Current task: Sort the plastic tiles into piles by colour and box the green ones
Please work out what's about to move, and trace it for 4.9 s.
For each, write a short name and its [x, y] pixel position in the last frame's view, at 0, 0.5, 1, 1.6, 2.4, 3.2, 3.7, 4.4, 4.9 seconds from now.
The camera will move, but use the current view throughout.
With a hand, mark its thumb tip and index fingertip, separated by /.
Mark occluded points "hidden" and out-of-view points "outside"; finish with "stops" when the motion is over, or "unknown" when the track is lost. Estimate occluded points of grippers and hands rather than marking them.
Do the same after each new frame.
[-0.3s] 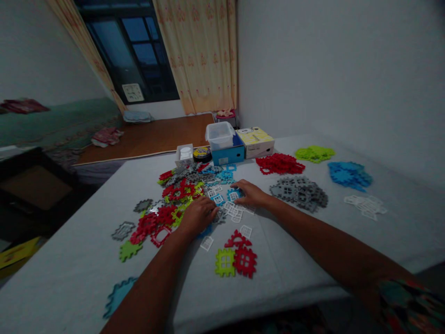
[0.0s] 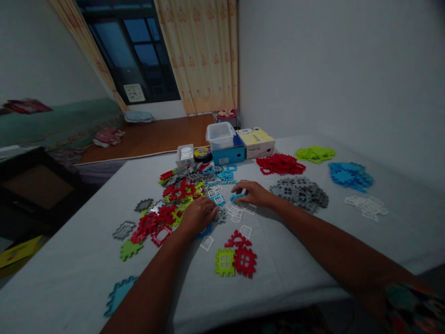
blue square tile: [238, 197] [251, 180] [344, 161] hidden hidden hidden hidden hidden hidden
blue square tile: [218, 199] [218, 199] [218, 199] [218, 199] [229, 195] [234, 192] [240, 192] [340, 153] hidden
left hand: [218, 209]/[218, 213] [217, 209]/[217, 213] [217, 209]/[216, 212] [211, 204]/[208, 210] [212, 205]/[210, 211] [212, 205]/[209, 212] [212, 204]/[209, 212] [212, 204]/[210, 207] [213, 205]/[210, 212]
right hand: [237, 201]/[233, 194] [250, 175]/[247, 175] [352, 157]/[352, 157] [237, 199]/[231, 196] [230, 203]/[225, 193] [232, 195]/[233, 188] [246, 192]/[239, 189] [344, 157]/[342, 159] [308, 174]/[303, 169]

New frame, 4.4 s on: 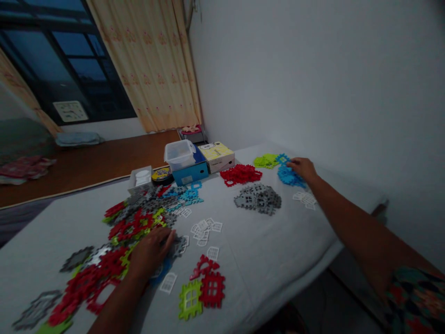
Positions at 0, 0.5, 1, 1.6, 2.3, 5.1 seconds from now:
left hand: [174, 235]/[174, 238] [176, 235]/[173, 244] [176, 235]/[174, 245] [166, 194]/[172, 203] outside/[85, 300] [84, 290]/[82, 279]
right hand: [287, 163]/[286, 164] [263, 181]/[259, 178] [202, 236]/[198, 231] [205, 228]/[200, 228] [205, 232]/[208, 229] [207, 219]/[208, 219]

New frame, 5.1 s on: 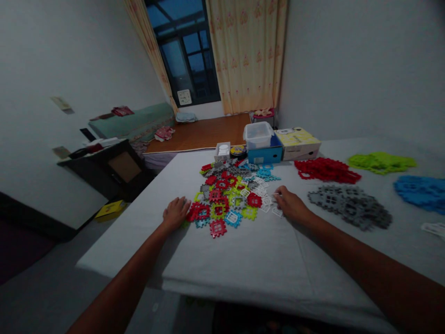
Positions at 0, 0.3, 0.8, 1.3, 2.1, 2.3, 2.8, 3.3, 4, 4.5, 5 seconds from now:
white window insert: [275, 197] [285, 199] outside hidden hidden hidden hidden hidden hidden hidden hidden
white window insert: hidden hidden hidden hidden hidden [259, 193] [271, 187] [435, 216] hidden hidden hidden
left hand: [191, 204]/[189, 198] [219, 192]/[217, 184] [239, 241]/[253, 227] [245, 211]/[255, 206] [255, 213]/[258, 213] [255, 213]/[258, 213] [255, 211]/[258, 211] [252, 210]/[257, 210] stops
right hand: [273, 196]/[274, 197] [279, 199]/[280, 199] outside [417, 219]/[425, 211] [262, 198]/[259, 193] [259, 198]/[256, 190] [270, 189]/[270, 188] [441, 212]/[442, 211] [376, 164]/[364, 159] [358, 163]/[345, 158] [376, 177]/[367, 171]

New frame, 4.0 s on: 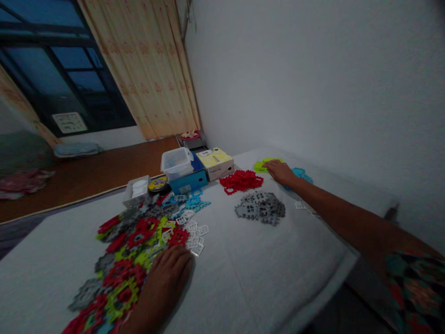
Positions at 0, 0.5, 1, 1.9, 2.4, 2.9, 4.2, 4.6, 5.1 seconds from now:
white window insert: hidden hidden hidden hidden [200, 234] [210, 225] hidden hidden hidden
white window insert: hidden hidden hidden hidden hidden hidden hidden [204, 236] [245, 209]
left hand: [189, 266]/[193, 258] [188, 268]/[192, 258] [188, 268]/[191, 257] [189, 264]/[194, 258] [176, 255]/[182, 252] [175, 256]/[180, 251] [167, 255]/[170, 255] [169, 255]/[171, 254] [169, 254]/[172, 251]
right hand: [269, 171]/[263, 168] [262, 170]/[254, 169] [273, 179]/[268, 175] [235, 236]/[225, 228] [204, 240]/[199, 231] [212, 225]/[209, 226] [193, 246]/[188, 231] [209, 231]/[207, 233] [249, 205]/[250, 205]

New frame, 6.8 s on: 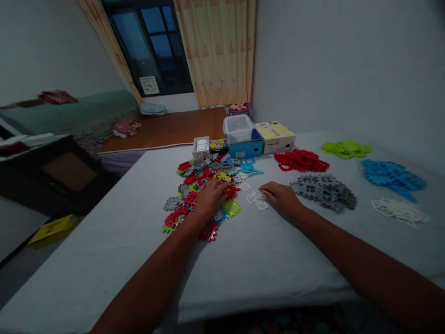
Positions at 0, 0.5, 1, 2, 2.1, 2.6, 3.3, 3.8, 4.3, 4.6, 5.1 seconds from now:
red square tile: hidden hidden hidden [270, 156] [280, 157] hidden hidden hidden hidden hidden hidden
grey square tile: hidden hidden hidden hidden hidden hidden [237, 174] [300, 179] [301, 179] [301, 182] hidden
left hand: [226, 196]/[228, 186] [215, 187]/[214, 183] [180, 180]/[183, 184] [186, 186]/[188, 185] stops

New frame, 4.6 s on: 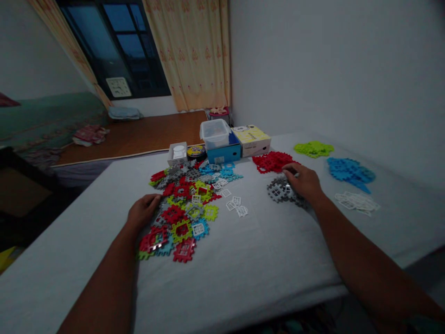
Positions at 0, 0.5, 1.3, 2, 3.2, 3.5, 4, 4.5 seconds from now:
grey square tile: hidden hidden [241, 169] [280, 183] hidden hidden hidden hidden
grey square tile: hidden hidden hidden hidden [203, 173] [263, 176] [284, 179] hidden
right hand: [286, 172]/[283, 170] [223, 200]/[216, 195] [245, 167]/[245, 163] [280, 180]/[281, 177] [206, 174]/[207, 174] [260, 170]/[262, 170] [288, 176]/[288, 174] [237, 216]/[228, 204]

